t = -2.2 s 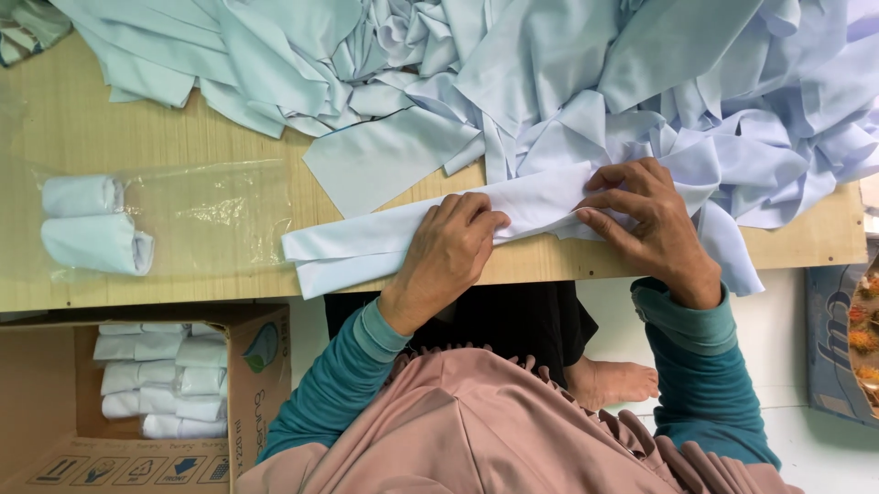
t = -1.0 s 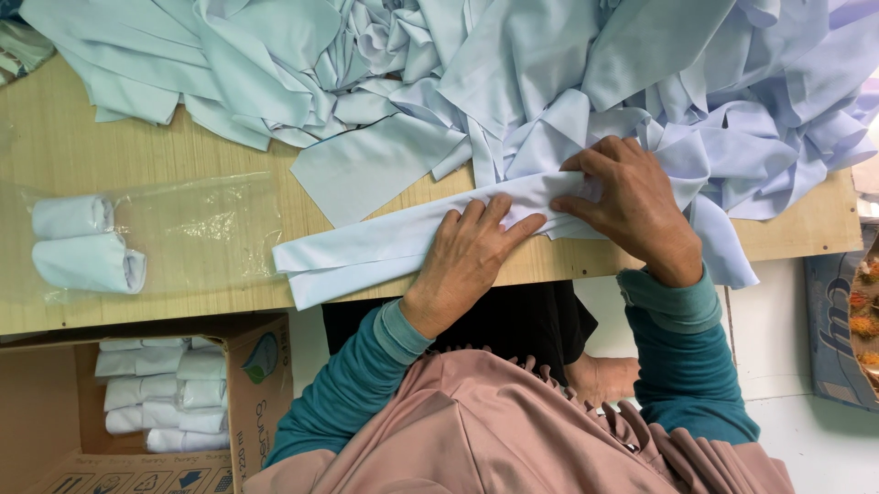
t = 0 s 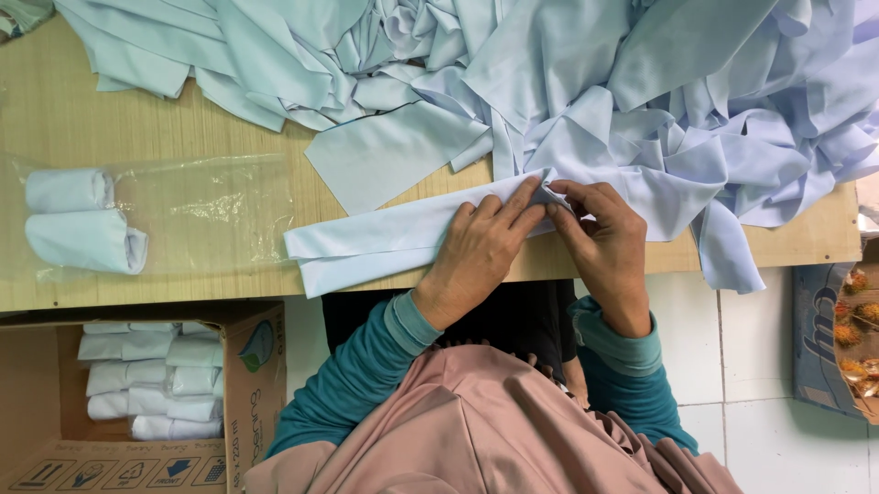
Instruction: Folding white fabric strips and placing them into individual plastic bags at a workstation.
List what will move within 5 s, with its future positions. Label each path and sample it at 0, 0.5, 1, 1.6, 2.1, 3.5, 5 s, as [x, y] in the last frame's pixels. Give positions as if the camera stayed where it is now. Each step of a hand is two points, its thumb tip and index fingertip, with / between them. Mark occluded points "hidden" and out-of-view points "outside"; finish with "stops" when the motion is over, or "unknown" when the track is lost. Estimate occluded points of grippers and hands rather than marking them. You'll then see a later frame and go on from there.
white fabric strip: [426, 231] [414, 232] [417, 232] [419, 231] [409, 235] [418, 232] [402, 205]
left hand: [516, 228]/[544, 207] [510, 221]/[527, 181] [512, 219]/[518, 201] [507, 211]/[517, 199] [525, 192]/[505, 196] [374, 225]/[390, 208] [388, 126]/[391, 100]
right hand: [550, 203]/[556, 188] [525, 223]/[537, 177] [548, 228]/[564, 178] [516, 228]/[552, 193] [522, 238]/[528, 206] [490, 224]/[494, 211] [410, 131]/[374, 68]

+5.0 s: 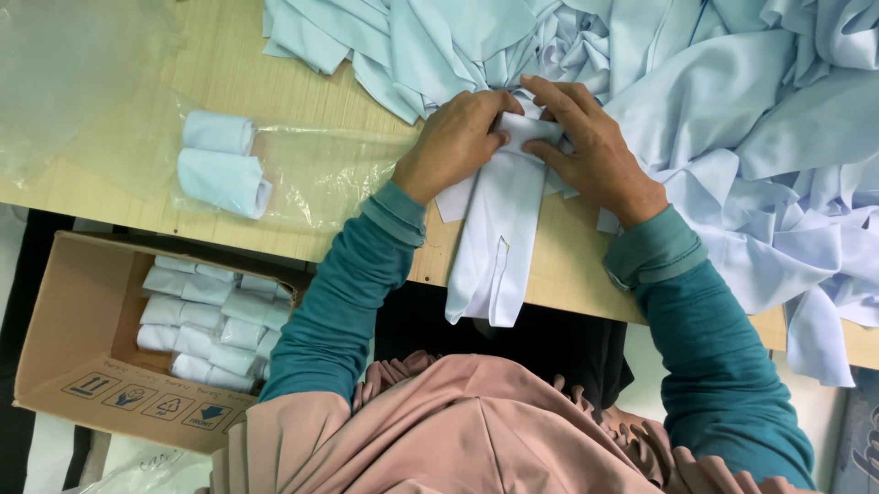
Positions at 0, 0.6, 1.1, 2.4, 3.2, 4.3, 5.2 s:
white fabric strip: [503, 213] [507, 194] [495, 185] [511, 182] [511, 190] [513, 172] [509, 172]
left hand: [507, 138]/[518, 115] [498, 127]/[510, 101] [489, 113]/[498, 90] [487, 111]/[511, 91] [514, 165]/[512, 122] [510, 224]/[512, 126] [501, 229]/[512, 131]
right hand: [531, 147]/[526, 84] [542, 110]/[539, 69] [498, 211]/[482, 205] [519, 270]/[513, 264] [507, 291]/[501, 270] [515, 223]/[511, 220] [511, 215]/[511, 206]

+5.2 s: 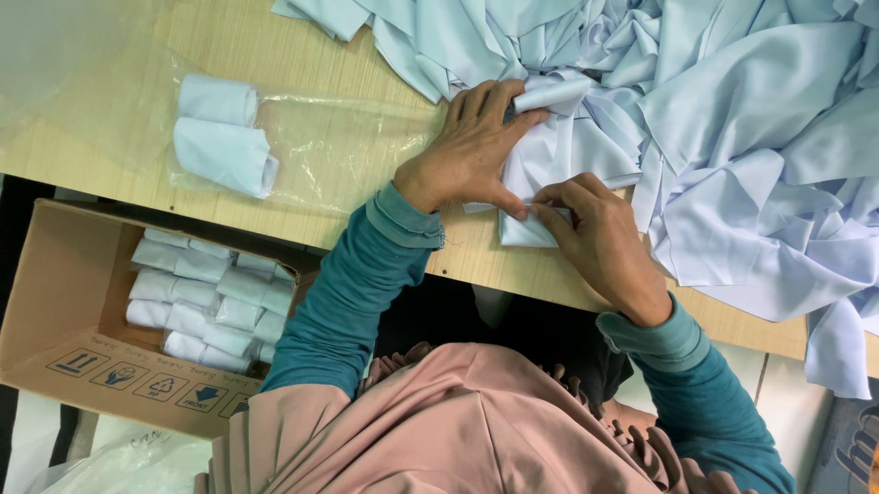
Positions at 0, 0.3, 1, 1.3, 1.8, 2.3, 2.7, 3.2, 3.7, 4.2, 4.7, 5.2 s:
white fabric strip: [538, 162] [540, 164] [543, 153] [543, 147] [544, 143] [542, 138] [541, 137] [540, 137] [547, 134] [550, 128] [555, 121] [547, 123]
left hand: [522, 221]/[544, 116] [520, 222]/[543, 118] [527, 210]/[545, 118] [519, 189]/[544, 118] [516, 157]/[544, 123] [539, 117]/[539, 103] [519, 95]/[531, 80] [515, 96]/[533, 104] [530, 144]/[530, 121] [551, 161]/[533, 127] [571, 134]/[550, 121] [544, 146]/[547, 120]
right hand: [539, 209]/[539, 199] [557, 238]/[560, 228] [555, 218]/[543, 201] [557, 187]/[547, 175] [548, 172]/[545, 166] [547, 172]/[546, 168] [547, 172]/[547, 168] [547, 174]/[551, 176] [553, 207]/[549, 178] [568, 192]/[550, 178] [571, 159]/[561, 139] [564, 139]/[570, 129]

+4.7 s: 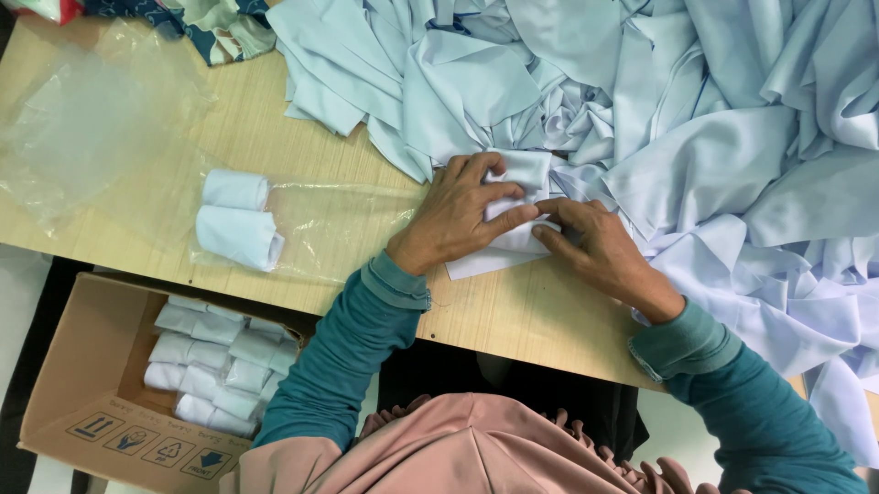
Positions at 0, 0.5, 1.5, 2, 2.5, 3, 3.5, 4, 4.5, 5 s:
white fabric strip: [522, 199] [517, 199] [520, 196] [514, 198] [505, 215] [512, 201] [507, 176] [513, 187] [510, 180] [501, 177]
left hand: [532, 212]/[519, 197] [515, 219]/[518, 196] [511, 213]/[502, 200] [502, 209]/[494, 163] [492, 214]/[501, 198] [503, 216]/[505, 184] [516, 200]/[508, 165] [507, 173]/[507, 163] [513, 196]/[505, 148] [514, 191]/[517, 155]
right hand: [540, 231]/[530, 213] [534, 212]/[539, 204] [529, 179]/[530, 146] [534, 195]/[526, 177] [516, 244]/[509, 208] [531, 212]/[517, 185] [521, 188]/[527, 170] [508, 205]/[517, 177] [533, 187]/[540, 161] [533, 181]/[541, 156]

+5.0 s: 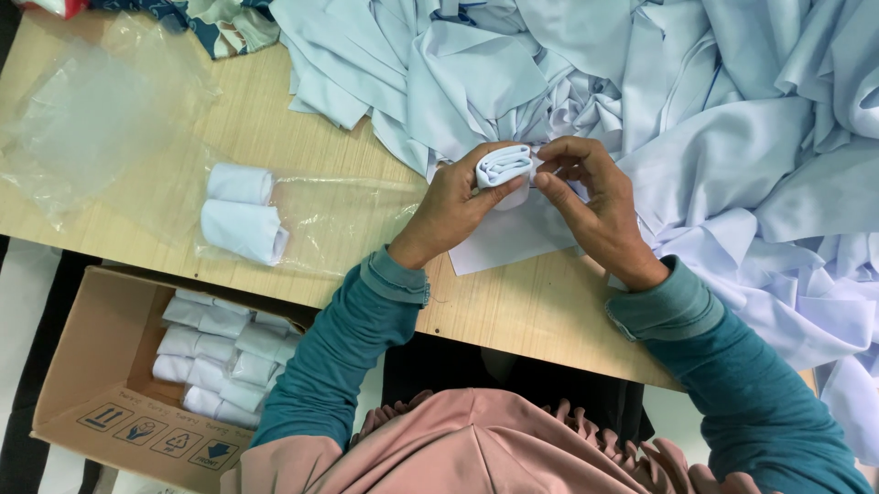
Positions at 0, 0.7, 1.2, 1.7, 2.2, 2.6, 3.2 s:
white fabric strip: [505, 172] [509, 179] [492, 166] [499, 175] [499, 173] [504, 168] [495, 189]
left hand: [519, 186]/[522, 149] [526, 194]/[528, 162] [492, 146]/[496, 120] [506, 160]/[501, 119] [506, 160]/[504, 122] [508, 157]/[505, 121] [467, 178]/[469, 147]
right hand: [537, 175]/[546, 150] [531, 182]/[529, 157] [517, 210]/[512, 179] [508, 213]/[507, 197] [507, 212]/[516, 193] [520, 189]/[533, 181] [512, 207]/[525, 197]

